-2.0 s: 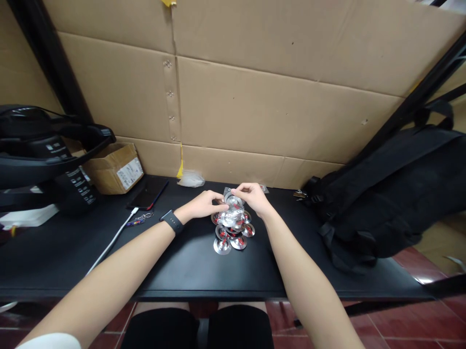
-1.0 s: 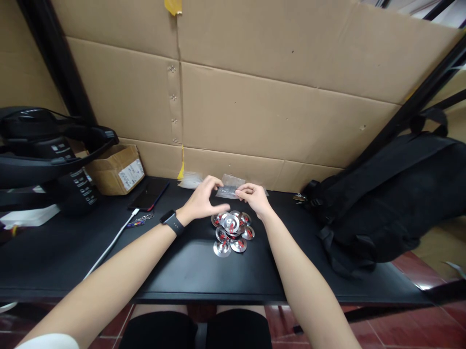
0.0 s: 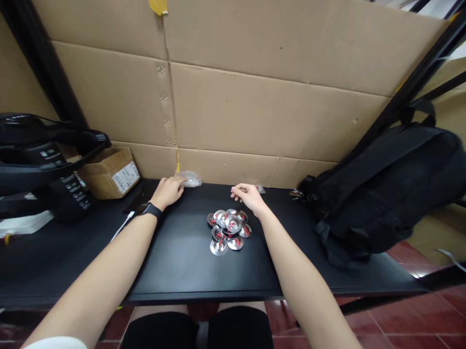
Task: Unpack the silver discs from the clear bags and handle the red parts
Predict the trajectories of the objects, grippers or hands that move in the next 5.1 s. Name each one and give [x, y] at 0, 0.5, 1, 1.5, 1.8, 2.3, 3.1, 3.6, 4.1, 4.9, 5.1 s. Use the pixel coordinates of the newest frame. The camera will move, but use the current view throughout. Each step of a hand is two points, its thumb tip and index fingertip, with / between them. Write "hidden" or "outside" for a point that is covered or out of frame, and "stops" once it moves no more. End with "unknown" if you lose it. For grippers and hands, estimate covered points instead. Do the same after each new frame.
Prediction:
small clear plastic bag: [259, 189] [259, 189] [259, 189] [253, 189] [253, 191] [249, 194] [230, 197] [223, 190] [221, 187] [187, 179] [190, 177]
silver disc: hidden hidden hidden [253, 190] [254, 192] [250, 195] [230, 199] [223, 203] [222, 222] stops
left hand: [183, 187]/[188, 183] [189, 186]/[192, 184] [191, 189]/[195, 186] [185, 191]/[193, 189] [184, 191]/[193, 186] [185, 188]/[189, 186] [226, 206]/[225, 206] [218, 193]/[218, 192] [221, 208]/[224, 194] [180, 187]/[185, 188] [185, 190]/[190, 185]
right hand: [231, 188]/[232, 194] [232, 189]/[232, 194] [235, 189]/[237, 194] [251, 195]/[250, 190] [252, 197]/[251, 190] [253, 200]/[247, 194] [232, 190]/[230, 190] [229, 193]/[231, 187] [227, 194]/[230, 185] [232, 188]/[235, 182] [229, 192]/[231, 186]

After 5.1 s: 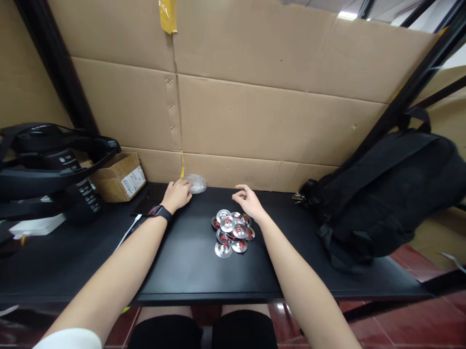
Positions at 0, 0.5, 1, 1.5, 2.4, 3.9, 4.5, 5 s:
stack of clear plastic bags: [195, 184] [194, 183] [190, 181] [190, 181] [195, 181] [218, 194] [213, 190] [212, 188]
left hand: [189, 193]/[194, 188] [195, 196]/[198, 192] [197, 196]/[198, 190] [198, 195]/[198, 189] [198, 187]/[188, 177] [215, 200]/[217, 196] [215, 197]/[210, 184] [215, 197]/[214, 191]
right hand: [233, 196]/[234, 189] [205, 196]/[198, 196] [197, 188]/[190, 189] [196, 183]/[193, 183] [201, 180]/[200, 179] [219, 203]/[222, 204] [218, 194]/[215, 185] [219, 194]/[215, 194]

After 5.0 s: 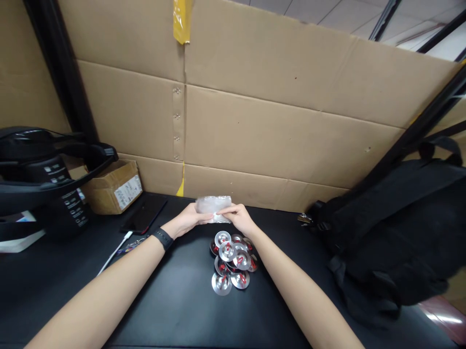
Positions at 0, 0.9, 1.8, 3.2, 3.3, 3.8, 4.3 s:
left hand: [216, 218]/[216, 209] [215, 212]/[213, 210] [215, 212]/[213, 208] [204, 204]/[201, 194] [206, 208]/[205, 196] [209, 219]/[217, 211] [212, 218]/[214, 217]

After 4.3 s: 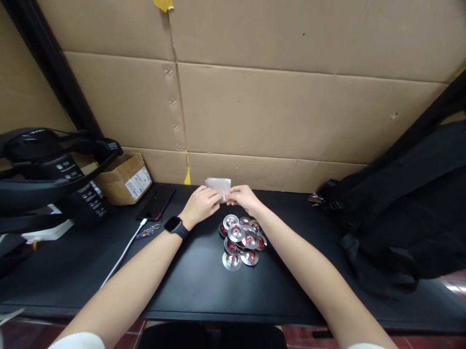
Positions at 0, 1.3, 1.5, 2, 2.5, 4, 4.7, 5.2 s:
stack of clear plastic bags: [218, 188] [199, 184] stops
silver disc: [236, 233] [236, 233] [236, 233] [236, 233] [235, 234] [268, 206] [277, 209] [277, 209]
silver disc: hidden hidden hidden hidden hidden [247, 223] [247, 223] [240, 211]
left hand: [218, 202]/[221, 202] [200, 195]/[204, 196] [201, 196]/[205, 194] [201, 197]/[205, 195] [200, 199]/[206, 194] [223, 208]/[222, 209] [231, 209]/[231, 212] [234, 208]/[229, 210]
right hand: [224, 197]/[225, 198] [227, 190]/[226, 192] [226, 191]/[226, 193] [227, 193]/[227, 195] [235, 232]/[233, 228] [263, 214]/[264, 206] [243, 211]/[241, 202] [232, 220]/[231, 206]

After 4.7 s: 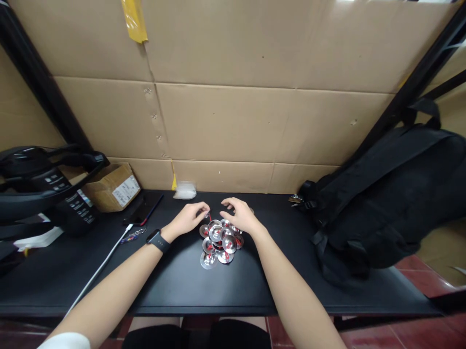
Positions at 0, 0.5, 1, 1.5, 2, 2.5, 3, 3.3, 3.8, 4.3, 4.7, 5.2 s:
silver disc: [226, 224] [217, 214] [250, 206] [249, 211] [248, 211] [247, 211] [246, 211] [246, 211] hidden hidden hidden hidden
silver disc: hidden hidden [236, 228] [236, 228] [233, 224] [230, 209] [217, 210] [210, 219] [238, 201] [247, 209] [248, 209] [237, 221]
small red part: hidden [210, 212] [199, 206] [201, 210] stops
small red part: hidden hidden hidden hidden hidden [231, 208] [217, 214] [208, 217] [199, 202] [199, 212] stops
left hand: [209, 213]/[210, 215] [211, 212]/[207, 213] [194, 204]/[195, 203] [198, 207]/[201, 207] [201, 212]/[204, 212] [203, 208]/[206, 207] [215, 217]/[217, 214] [213, 221]/[211, 219] [194, 207]/[196, 208] [195, 213]/[197, 213] [199, 214]/[204, 213] [197, 214]/[202, 214]
right hand: [222, 214]/[221, 205] [208, 223]/[208, 210] [244, 211]/[247, 204] [242, 216]/[246, 210] [225, 230]/[223, 226] [232, 206]/[234, 211] [215, 211]/[222, 215] [206, 226]/[214, 214] [230, 208]/[237, 202] [241, 213]/[244, 209] [242, 217]/[241, 212] [237, 221]/[236, 222]

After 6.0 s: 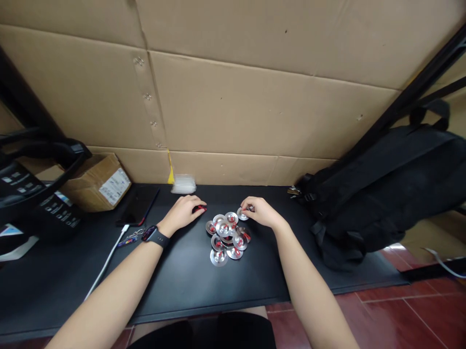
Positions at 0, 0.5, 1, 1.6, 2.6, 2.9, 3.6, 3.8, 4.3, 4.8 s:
silver disc: [243, 213] [244, 212] [244, 213] [245, 215] [251, 205] [251, 205] hidden hidden hidden hidden
silver disc: hidden hidden hidden hidden [224, 217] [227, 217] [235, 207] [248, 197] [253, 203] hidden
small red part: hidden hidden hidden hidden [221, 219] [222, 220] [220, 211] [202, 196] [201, 206] [198, 206]
left hand: [204, 209]/[207, 208] [201, 205]/[201, 207] [198, 210]/[199, 208] [197, 204]/[202, 199] [218, 218]/[223, 218] [216, 222]/[220, 223] [214, 209]/[216, 212] [198, 198]/[200, 201] [196, 205]/[197, 208] [195, 208]/[197, 207]
right hand: [244, 212]/[243, 213] [245, 211]/[243, 212] [245, 212]/[244, 213] [247, 211]/[246, 213] [219, 228]/[216, 210] [221, 232]/[220, 215] [226, 218]/[231, 204] [240, 206]/[244, 193] [250, 208]/[250, 203] [238, 215]/[235, 211]

